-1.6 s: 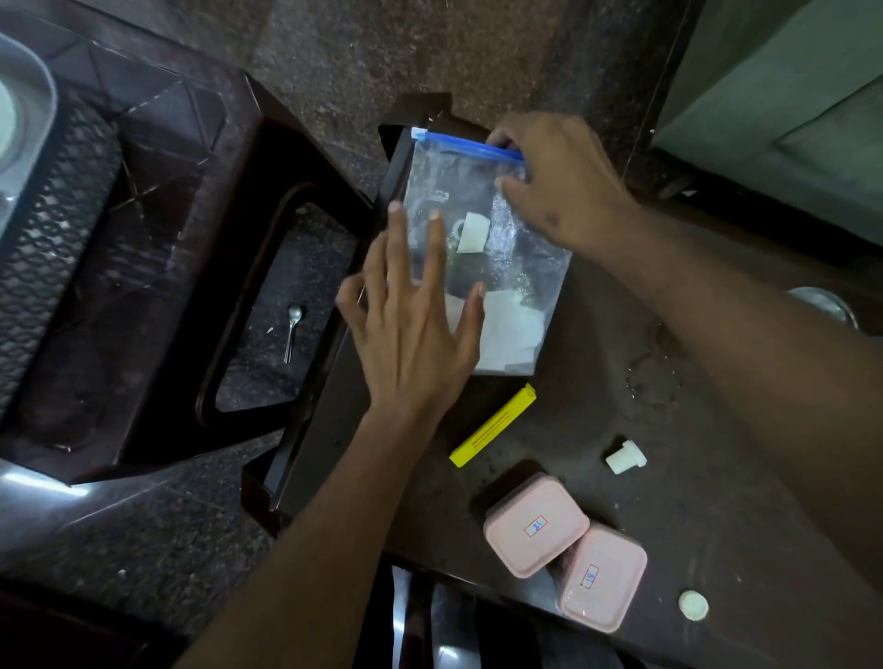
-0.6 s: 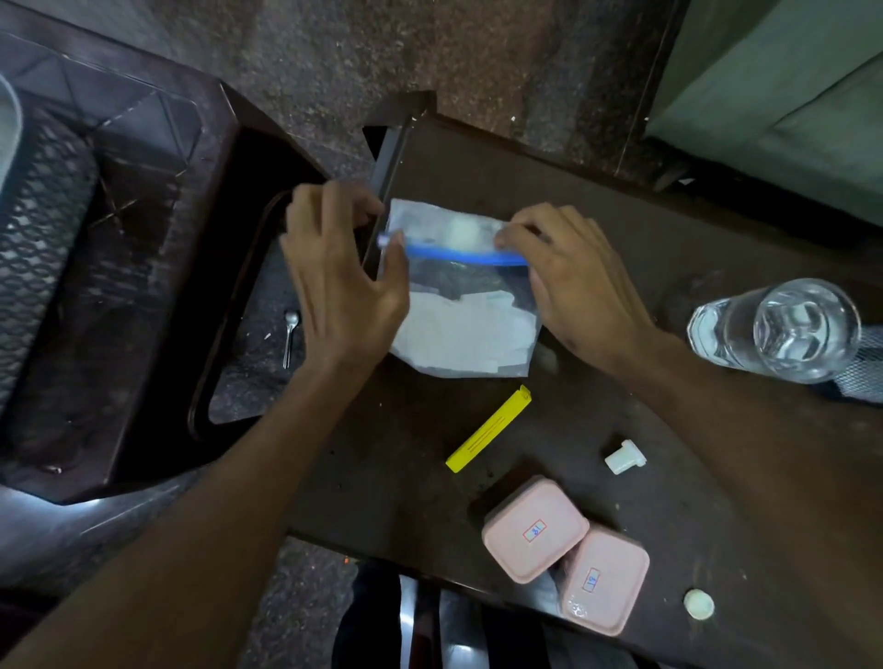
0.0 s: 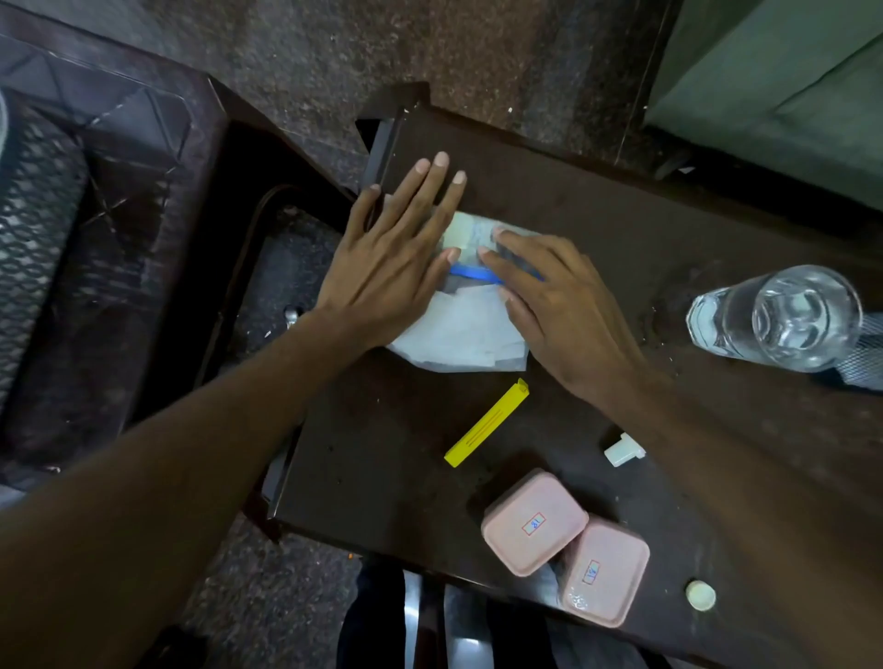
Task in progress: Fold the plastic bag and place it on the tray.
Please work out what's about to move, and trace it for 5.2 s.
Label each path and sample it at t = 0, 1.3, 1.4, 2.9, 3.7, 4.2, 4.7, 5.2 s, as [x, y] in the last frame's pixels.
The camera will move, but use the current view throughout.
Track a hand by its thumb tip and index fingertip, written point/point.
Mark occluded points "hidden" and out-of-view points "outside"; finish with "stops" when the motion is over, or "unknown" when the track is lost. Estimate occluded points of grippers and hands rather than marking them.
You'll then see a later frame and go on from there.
clear zip bag with blue seal: [462, 294] [459, 300] [457, 303] [460, 324] [446, 332] [445, 339] [234, 287] outside
left hand: [446, 243]/[451, 172] [422, 266]/[427, 222] [423, 263]/[425, 223] [449, 354]/[447, 275] [425, 304]/[415, 230] [401, 344]/[408, 294] [187, 326]/[188, 291] outside
right hand: [510, 291]/[495, 251] [497, 267]/[504, 225] [491, 281]/[500, 240] [491, 382]/[496, 312] [463, 341]/[488, 266] [493, 357]/[488, 294] [360, 279]/[312, 242] outside

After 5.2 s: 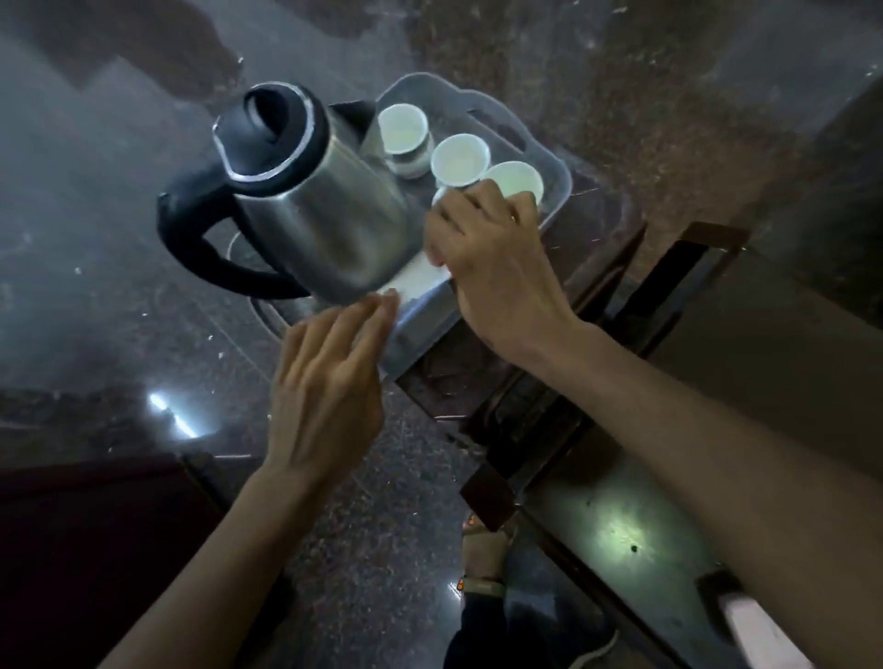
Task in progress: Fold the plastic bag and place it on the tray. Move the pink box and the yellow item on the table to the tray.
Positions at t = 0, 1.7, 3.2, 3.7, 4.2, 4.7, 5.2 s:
clear zip bag with blue seal: [417, 283] [424, 338] stops
pink lidded box: [763, 635] [763, 635] [430, 277] [434, 279] [439, 272] stops
left hand: [357, 348]/[380, 294] [708, 508]/[688, 486] [395, 295]/[391, 292] [413, 296]/[410, 298] [582, 434]/[570, 438] outside outside
right hand: [478, 259]/[442, 243] outside [464, 250]/[459, 244] [459, 271]/[456, 270] [789, 510]/[760, 458] outside outside

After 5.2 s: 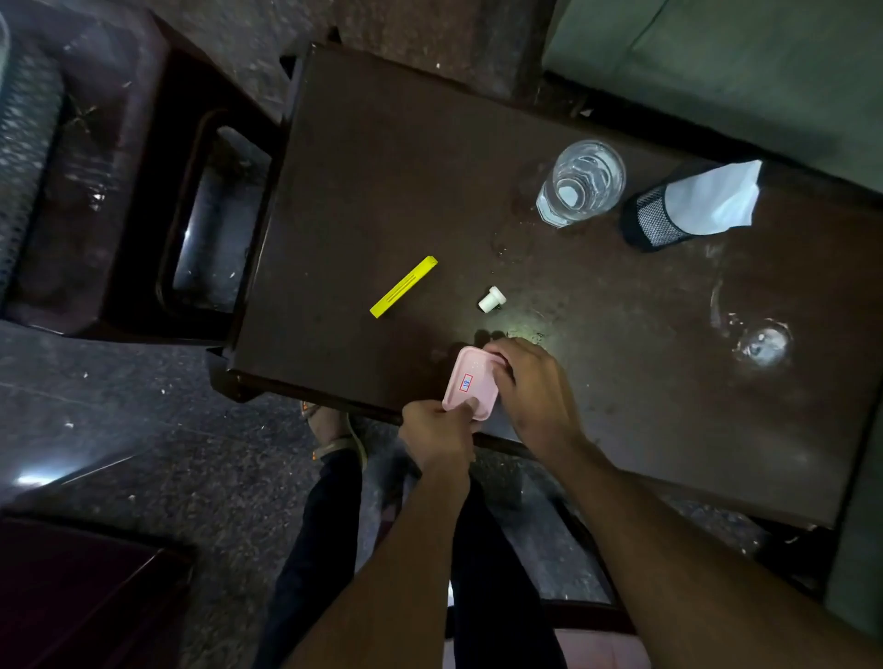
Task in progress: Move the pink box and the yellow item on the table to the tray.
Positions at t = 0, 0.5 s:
pink lidded box: [473, 383] [453, 322]
left hand: [474, 407]/[468, 415] [427, 335]/[418, 333]
right hand: [499, 363]/[491, 350] [491, 314]/[487, 304]

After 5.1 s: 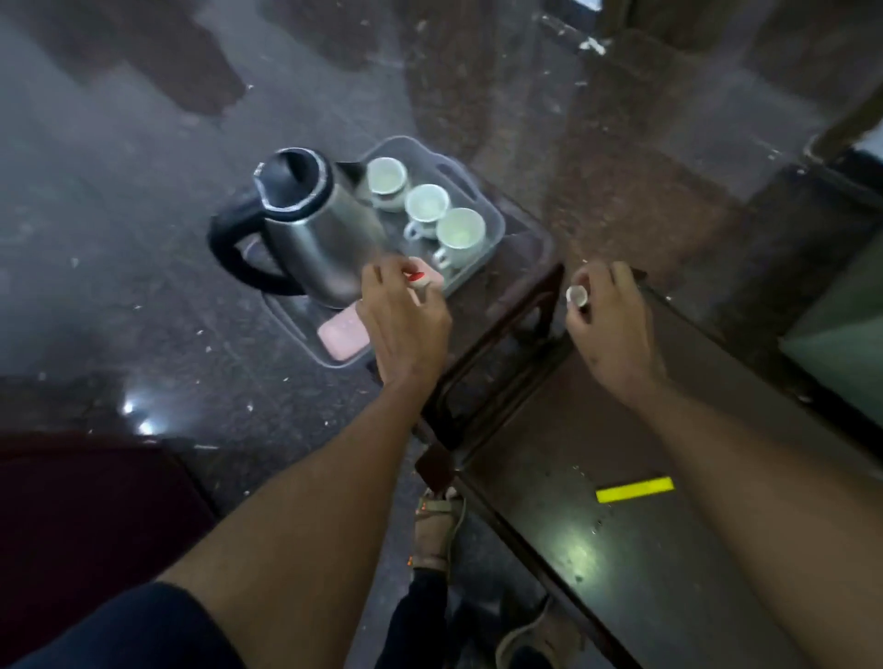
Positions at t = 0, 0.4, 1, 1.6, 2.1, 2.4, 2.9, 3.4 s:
yellow sealing clip: [635, 490] [635, 490] [635, 490] [635, 490] [634, 484] [640, 493] [648, 398] [403, 284]
small white container with red end: [415, 277] [294, 312] [300, 315] [316, 312] stops
small round white container: [577, 295] [410, 238] [404, 253] [419, 260] [419, 260] [419, 260] [419, 260] hidden
left hand: [426, 293]/[416, 277] [299, 317]/[287, 300] [302, 316]/[296, 304] [521, 384]/[510, 371] [622, 510]/[622, 481] [612, 504]/[628, 490] [633, 409]/[635, 395] [385, 306]/[384, 292]
right hand: [572, 305]/[576, 289] [403, 243]/[401, 224] [395, 252]/[399, 253] [637, 355]/[630, 346] [660, 503]/[648, 468] [676, 510]/[666, 486] [679, 409]/[672, 390] [429, 270]/[424, 262]

